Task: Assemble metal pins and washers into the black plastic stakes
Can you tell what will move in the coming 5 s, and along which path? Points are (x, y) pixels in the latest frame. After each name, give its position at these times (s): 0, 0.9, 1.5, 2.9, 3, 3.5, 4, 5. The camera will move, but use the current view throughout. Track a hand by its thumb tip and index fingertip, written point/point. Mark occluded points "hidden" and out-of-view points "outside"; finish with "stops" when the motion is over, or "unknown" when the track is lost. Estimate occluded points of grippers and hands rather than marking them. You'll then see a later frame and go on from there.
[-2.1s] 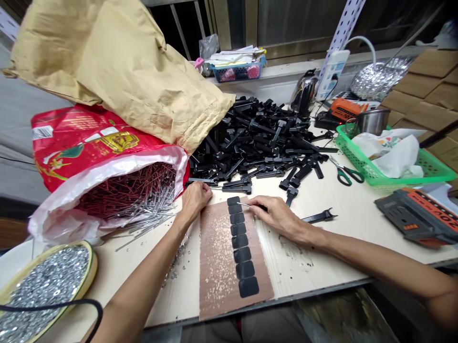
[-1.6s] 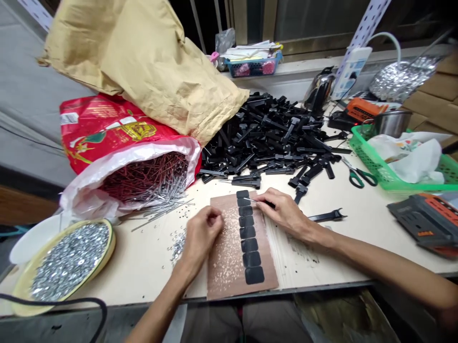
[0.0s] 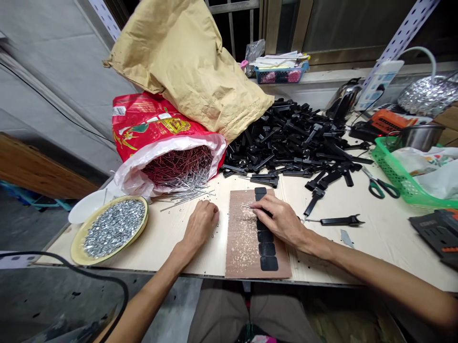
black plastic stake with metal pin: (268, 212) (276, 216) (286, 216) (288, 207) (290, 208) (291, 205) (294, 202) (305, 240)
left hand: (219, 213)/(219, 216) (248, 209)/(243, 206) (257, 210)/(253, 206) (253, 213)/(255, 203) stops
right hand: (257, 212)/(249, 208) (262, 214)/(253, 209) (268, 213)/(268, 215) (274, 209)/(275, 211) (275, 211)/(276, 214) (279, 219)/(279, 224) (280, 227)/(282, 235) (289, 242)/(290, 244)

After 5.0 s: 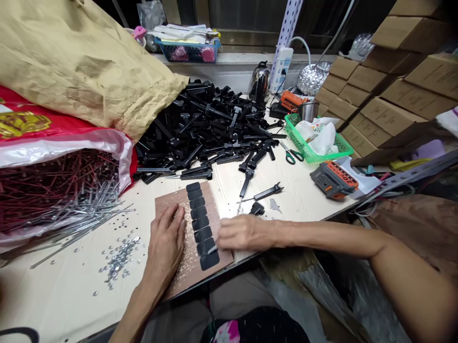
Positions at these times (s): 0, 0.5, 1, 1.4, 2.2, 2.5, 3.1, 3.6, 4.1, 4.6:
black plastic stake with metal pin: (238, 228) (258, 186) (266, 188) (284, 193) hidden hidden hidden hidden hidden hidden
black plastic stake with metal pin: (267, 192) (267, 192) (267, 191) (288, 197) hidden hidden hidden hidden hidden hidden
black plastic stake with metal pin: hidden hidden hidden hidden hidden hidden (193, 177) (191, 178) (177, 204) (193, 203)
left hand: (186, 221)/(187, 207) (186, 221)/(188, 206) (186, 221)/(187, 206) (187, 221)/(186, 206) (183, 223)/(184, 207) (199, 209)/(200, 198) (118, 241)/(124, 233) (120, 228)/(127, 228) (130, 213)/(136, 214) (149, 211)/(152, 209)
right hand: (222, 237)/(226, 237) (246, 192)/(240, 194) (248, 193)/(250, 189) (274, 186)/(270, 182) (264, 162)/(252, 160) (248, 169)/(243, 167) (187, 178)/(190, 177) (188, 175)/(183, 173) (169, 208)/(152, 206) (180, 209)/(165, 206)

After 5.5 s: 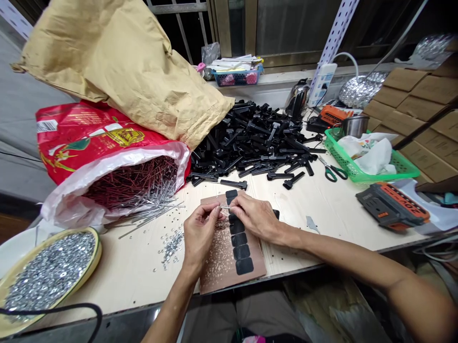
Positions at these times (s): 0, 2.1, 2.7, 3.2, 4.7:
brown board with black pads: (231, 243) (231, 243) (231, 243) (231, 243) (232, 233)
black plastic stake with metal pin: (248, 210) (219, 209) (224, 225) (234, 224) (266, 225)
right hand: (234, 208)/(234, 209) (196, 213)/(198, 213) (200, 229)/(206, 229) (215, 222)/(218, 221) (251, 233)/(254, 236)

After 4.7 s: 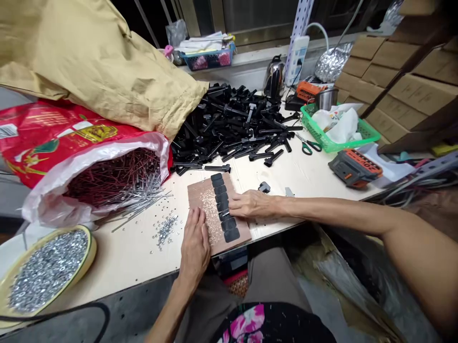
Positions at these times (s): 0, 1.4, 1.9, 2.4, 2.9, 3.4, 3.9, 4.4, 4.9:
brown board with black pads: (218, 212) (229, 169) stops
right hand: (234, 208)/(238, 211) (356, 209)/(348, 200) (350, 141)/(338, 132) outside unknown

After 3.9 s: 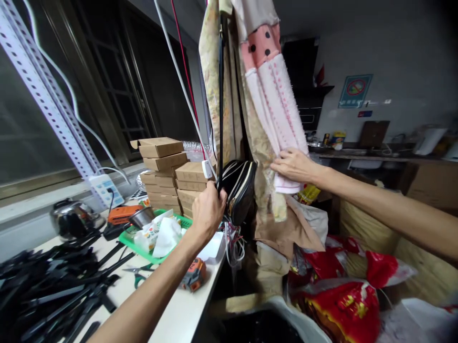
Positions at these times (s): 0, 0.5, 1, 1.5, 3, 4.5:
pink and white towel: (273, 105) (249, 102) stops
left hand: (222, 191)/(217, 189) (239, 189)/(220, 177) (230, 189)/(221, 180) (223, 190)/(220, 183) (224, 195)/(227, 191) (229, 195)/(231, 188)
right hand: (273, 168)/(274, 171) (246, 186)/(249, 188) (251, 215)/(242, 206) (238, 185)/(241, 187) (266, 226)/(263, 224) (237, 210)/(239, 205)

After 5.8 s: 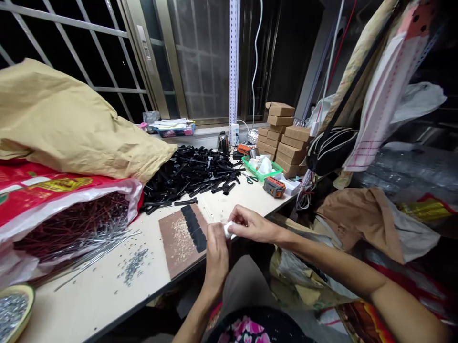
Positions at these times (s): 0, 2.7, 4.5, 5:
round white cap: (231, 227) (236, 198) (236, 198) hidden
steel cup with handle: (253, 152) (240, 144) (203, 161) hidden
round steel cup lid: hidden (243, 141) (248, 162) (248, 162)
left hand: (222, 225)/(225, 229) (210, 169)/(209, 167) (198, 164)/(198, 173) unknown
right hand: (229, 229)/(231, 225) (237, 144)/(243, 137) (231, 140)/(233, 142) (221, 139)/(223, 145)

